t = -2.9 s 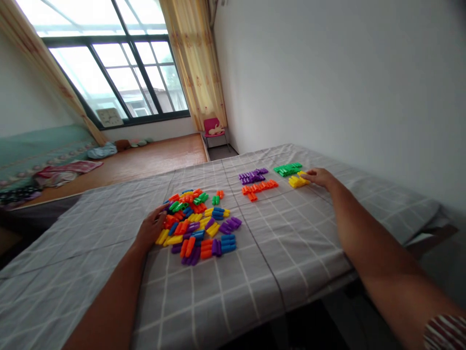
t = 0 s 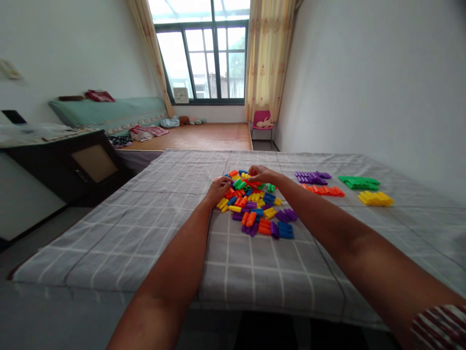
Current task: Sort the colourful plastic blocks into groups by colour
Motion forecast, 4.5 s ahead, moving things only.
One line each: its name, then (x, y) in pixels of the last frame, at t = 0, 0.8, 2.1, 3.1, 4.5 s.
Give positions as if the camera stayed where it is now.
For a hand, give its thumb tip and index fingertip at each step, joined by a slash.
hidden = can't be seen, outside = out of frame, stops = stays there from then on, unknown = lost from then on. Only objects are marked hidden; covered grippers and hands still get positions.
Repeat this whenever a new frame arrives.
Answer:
yellow plastic block: (246, 177) (393, 181) (397, 201) stops
green plastic block: (239, 185) (239, 185) (239, 185) (297, 172) (388, 184)
left hand: (232, 184)/(234, 183) (235, 182)/(233, 182) (225, 182)/(229, 180) (219, 180)/(222, 178) (222, 181)/(223, 180)
right hand: (249, 180)/(249, 175) (397, 180)/(400, 183) (318, 180)/(312, 176) (298, 173)/(299, 169) unknown

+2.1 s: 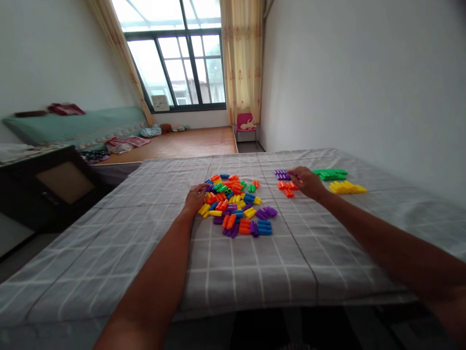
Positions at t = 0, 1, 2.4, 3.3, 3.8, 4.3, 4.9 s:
green plastic block: (219, 188) (271, 171) (349, 174) hidden hidden hidden hidden
green plastic block: (225, 191) (225, 191) (225, 191) (225, 184) (307, 157) (341, 163) (338, 170)
right hand: (292, 177)/(286, 174) (273, 172)/(274, 169) unknown

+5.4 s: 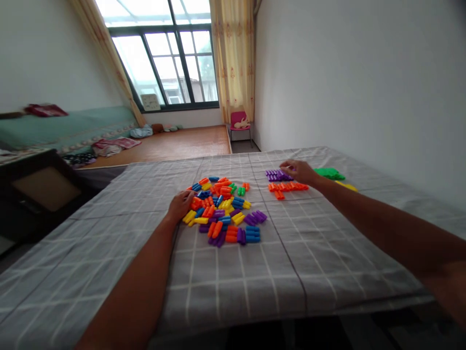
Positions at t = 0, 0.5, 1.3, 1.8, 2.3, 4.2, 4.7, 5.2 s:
green plastic block: (234, 187) (230, 189) (251, 183) (339, 168) (339, 172) hidden hidden hidden
green plastic block: (242, 192) (242, 192) (242, 192) (242, 192) (242, 192) hidden (307, 173) (307, 173)
right hand: (283, 170)/(280, 169) (230, 195)/(224, 191) (257, 186)/(250, 181) (342, 170)/(340, 166) (345, 170)/(341, 167) unknown

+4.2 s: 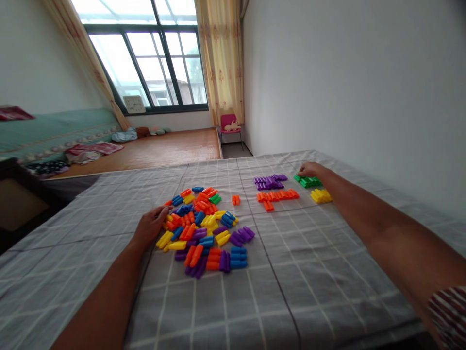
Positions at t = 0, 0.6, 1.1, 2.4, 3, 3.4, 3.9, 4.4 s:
blue plastic block: hidden hidden hidden hidden hidden hidden (190, 210) (205, 195)
left hand: (170, 209)/(173, 210) (169, 209)/(175, 209) (170, 210)/(177, 210) (180, 213)/(187, 209) (169, 208)/(176, 207) (155, 201)/(168, 201) (161, 207)/(171, 206) (159, 206)/(168, 206)

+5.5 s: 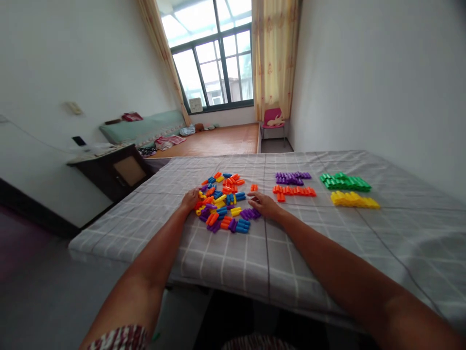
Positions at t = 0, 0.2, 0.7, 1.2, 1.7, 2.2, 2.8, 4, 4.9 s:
purple plastic block: (255, 213) (255, 213) (255, 213) (255, 213) (255, 213) (255, 213) (263, 211) (297, 179) hidden
right hand: (250, 203)/(246, 197) (248, 204)/(245, 200) (253, 200)/(251, 200) (254, 200)/(256, 204) (255, 197)/(256, 203) (250, 206)/(250, 205) (263, 220)/(266, 206) (291, 182)/(291, 177) (239, 202)/(238, 196)

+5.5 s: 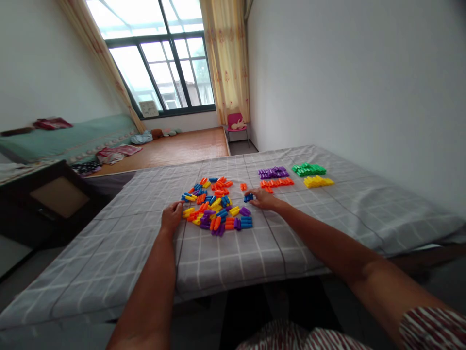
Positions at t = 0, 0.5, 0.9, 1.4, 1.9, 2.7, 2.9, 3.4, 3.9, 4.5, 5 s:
blue plastic block: (249, 197) (300, 199) stops
blue plastic block: (246, 223) (246, 223) (246, 223) (246, 223) (246, 223) (268, 206) (288, 194) (311, 198) stops
blue plastic block: hidden hidden hidden hidden hidden hidden hidden hidden hidden (239, 192) (269, 204)
right hand: (252, 201)/(246, 197) (302, 206)/(295, 193) (302, 207)/(296, 194) (301, 204)/(296, 191) (269, 210)/(265, 204) (269, 211)/(263, 203) (288, 201)/(281, 192) (314, 202)/(305, 190) (290, 195)/(283, 186) (236, 199)/(238, 190) (271, 207)/(262, 203)

